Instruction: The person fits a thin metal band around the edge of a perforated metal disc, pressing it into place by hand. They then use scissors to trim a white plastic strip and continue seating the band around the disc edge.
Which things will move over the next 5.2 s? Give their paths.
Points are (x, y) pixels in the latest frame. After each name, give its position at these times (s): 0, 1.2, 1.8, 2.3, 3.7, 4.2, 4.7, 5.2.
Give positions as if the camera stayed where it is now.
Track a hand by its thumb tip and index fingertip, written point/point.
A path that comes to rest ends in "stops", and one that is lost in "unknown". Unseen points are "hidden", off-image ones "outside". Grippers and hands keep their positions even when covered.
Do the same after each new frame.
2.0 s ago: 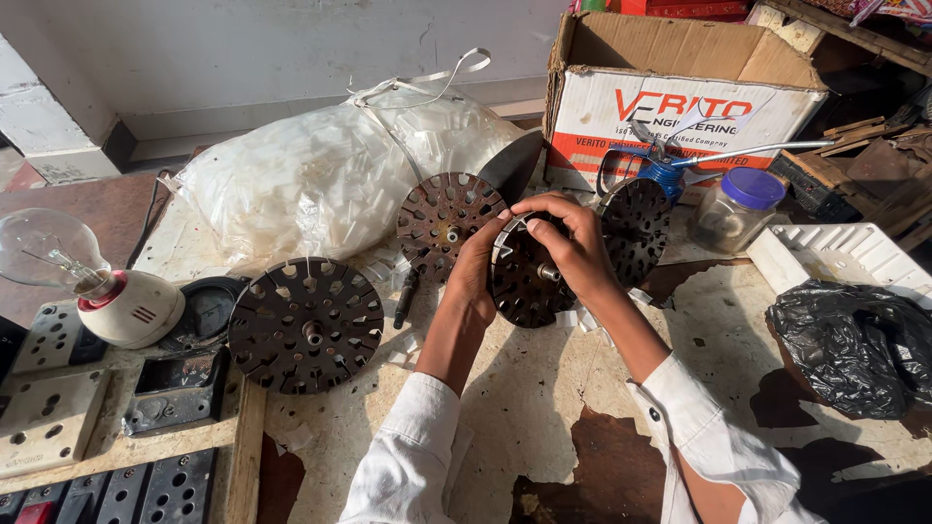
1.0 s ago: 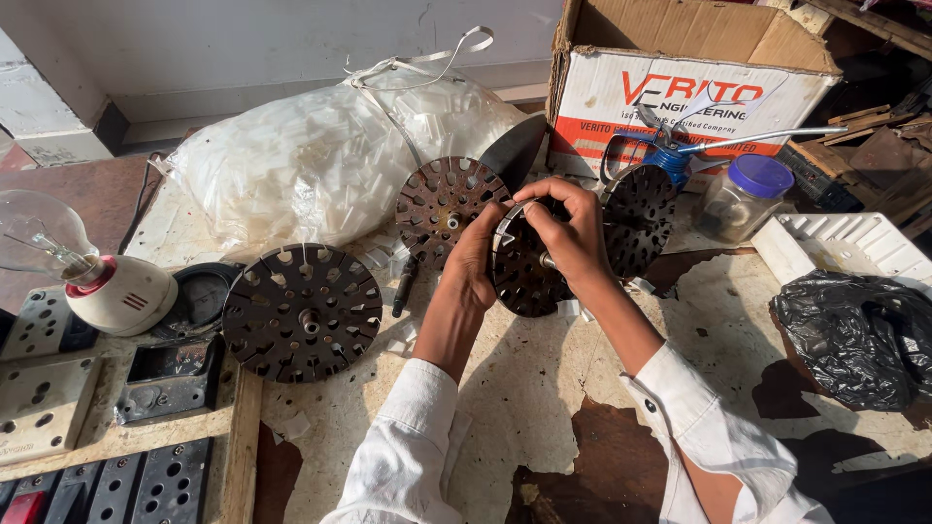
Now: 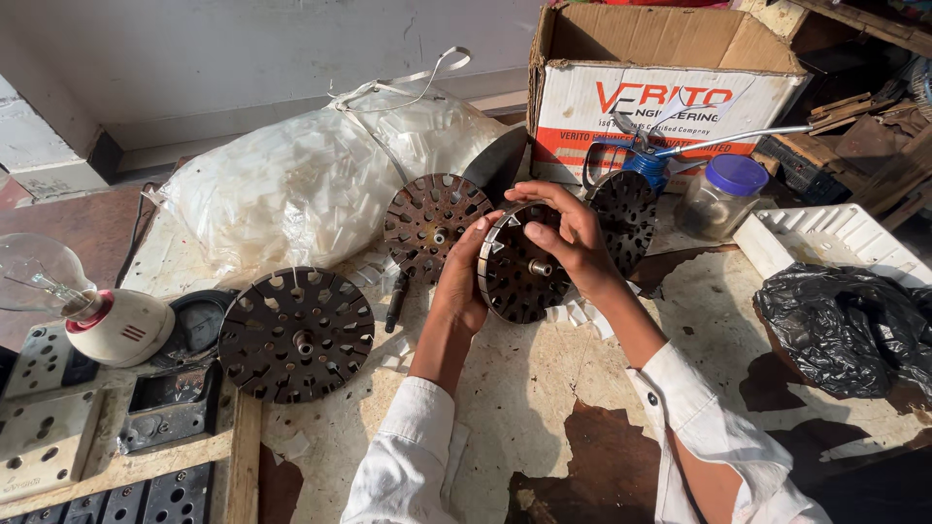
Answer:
dark perforated metal disc with white inserts: (524, 263) (532, 238) stops
rusty perforated metal disc: (438, 229) (358, 213) (352, 187) stops
dark perforated metal disc: (622, 221) (611, 225) (572, 202) stops
left hand: (482, 221)/(501, 215) (409, 233)/(367, 186) (451, 223)/(438, 203) (655, 234)/(656, 211) unknown
right hand: (532, 228)/(520, 188) (635, 166)/(646, 164) (580, 155)/(581, 142) (735, 278)/(737, 252) unknown

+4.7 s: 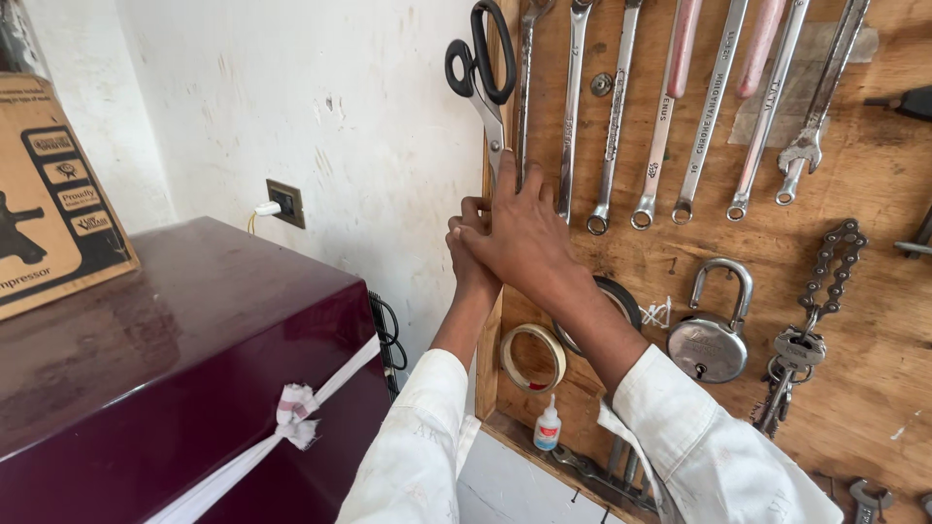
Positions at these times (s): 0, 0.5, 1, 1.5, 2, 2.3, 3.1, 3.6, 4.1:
large black-handled scissors: (491, 114) (486, 107) outside hidden hidden hidden hidden hidden hidden
left hand: (509, 208)/(490, 199) (503, 202)/(501, 206) (65, 273)/(40, 216) unknown
right hand: (461, 234)/(513, 155) (489, 168)/(517, 125) outside unknown

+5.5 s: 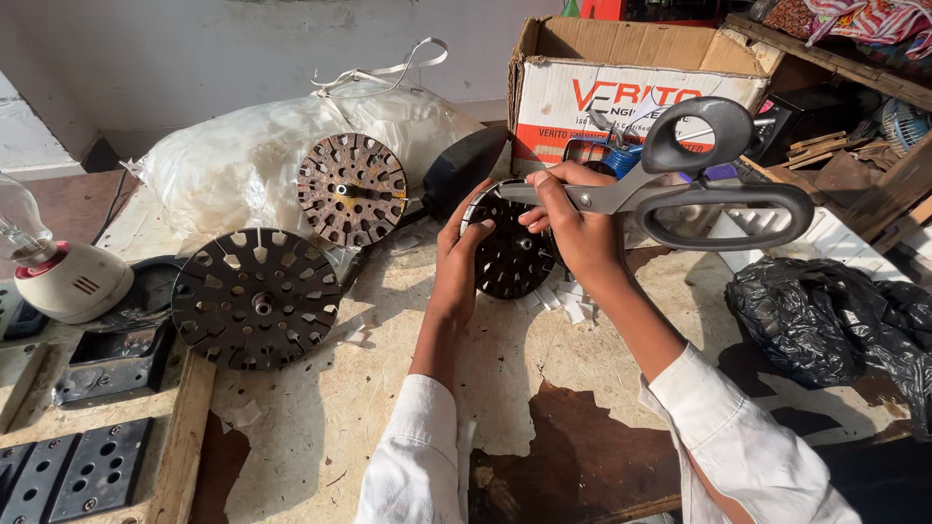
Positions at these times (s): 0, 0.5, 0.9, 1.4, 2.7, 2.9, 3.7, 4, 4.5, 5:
dark perforated metal disc with white inserts: (508, 240) (507, 241) (508, 244) (508, 246) (464, 245) (435, 242) (486, 244) (463, 247) stops
large black-handled scissors: (633, 192) (625, 204) (632, 191) (636, 220) (719, 219) (709, 222) (681, 177) (583, 186) (620, 162) (588, 199)
left hand: (487, 228)/(492, 184) (483, 228)/(488, 183) (486, 226)/(485, 190) (483, 234)/(480, 191) (417, 218)/(413, 192) (521, 246)/(533, 206) (475, 206)/(459, 187) (452, 204)/(421, 202) (451, 208)/(445, 196) (454, 211)/(450, 193)
right hand: (543, 177)/(529, 187) (539, 179)/(527, 186) (540, 178)/(521, 189) (531, 222)/(524, 215) (631, 162)/(624, 159) (616, 174)/(611, 174) (566, 159)/(554, 162) (471, 173)/(463, 162) (512, 190)/(502, 187) (494, 202)/(486, 202)

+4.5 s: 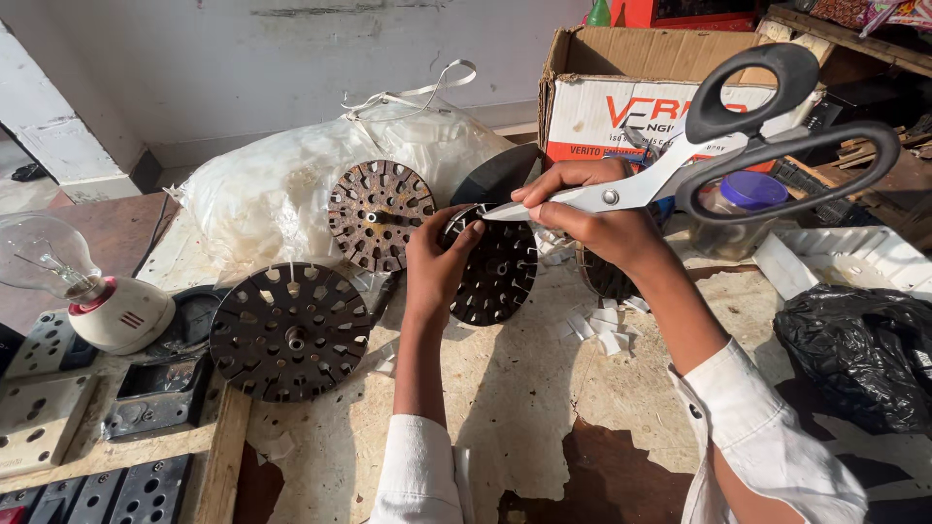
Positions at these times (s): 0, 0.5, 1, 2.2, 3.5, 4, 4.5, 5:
large black-handled scissors: (655, 182) (621, 218) (630, 213) (631, 220) (619, 213) (622, 212) (629, 214) (618, 269)
right hand: (542, 210)/(531, 208) (523, 222)/(515, 221) (530, 205)/(528, 209) (521, 221)/(503, 208) (509, 212)/(500, 216) (522, 200)/(509, 205) (516, 206)/(508, 214) (521, 242)/(506, 230)

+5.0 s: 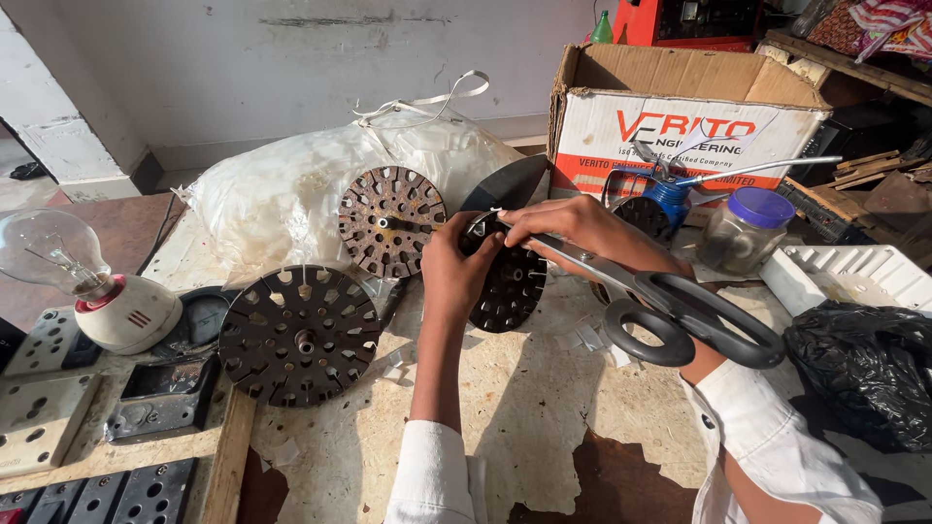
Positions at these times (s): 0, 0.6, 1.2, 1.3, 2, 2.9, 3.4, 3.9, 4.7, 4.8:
large black-handled scissors: (619, 279) (614, 236) (651, 228) (652, 235) (651, 233) (629, 218) (656, 228) (660, 221) (657, 230) (658, 232)
right hand: (524, 250)/(509, 239) (519, 214)/(511, 220) (545, 210)/(539, 214) (542, 211)/(540, 216) (524, 218)/(533, 218) (515, 209)/(509, 200) (531, 211)/(524, 211) (530, 211)/(521, 215) (536, 203)/(525, 201) (535, 207)/(524, 206)

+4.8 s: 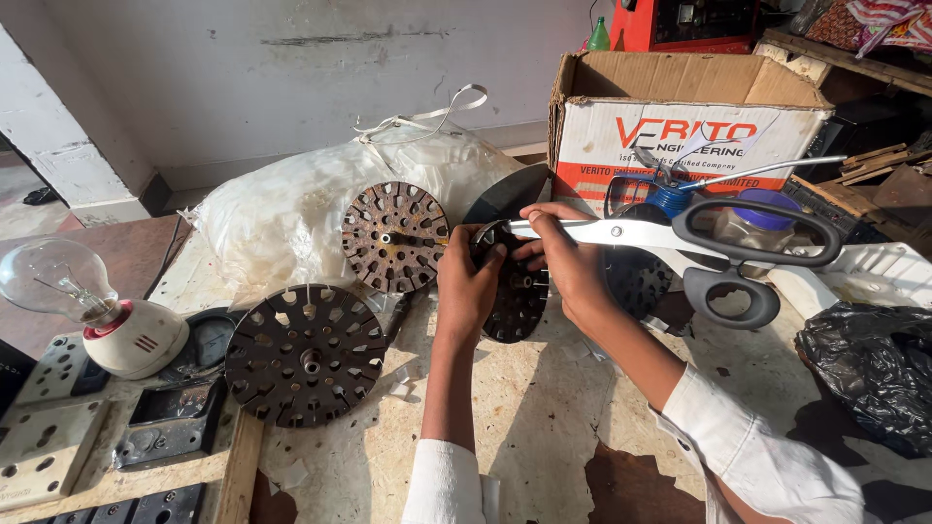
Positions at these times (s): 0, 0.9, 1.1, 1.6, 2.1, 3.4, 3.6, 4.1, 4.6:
right hand: (535, 216)/(524, 215) (521, 221)/(507, 216) (525, 216)/(512, 212) (532, 213)/(525, 211) (531, 214)/(518, 221) (523, 242)/(522, 229) (520, 243)/(523, 228) (518, 242)/(524, 229) (512, 233)/(528, 228)

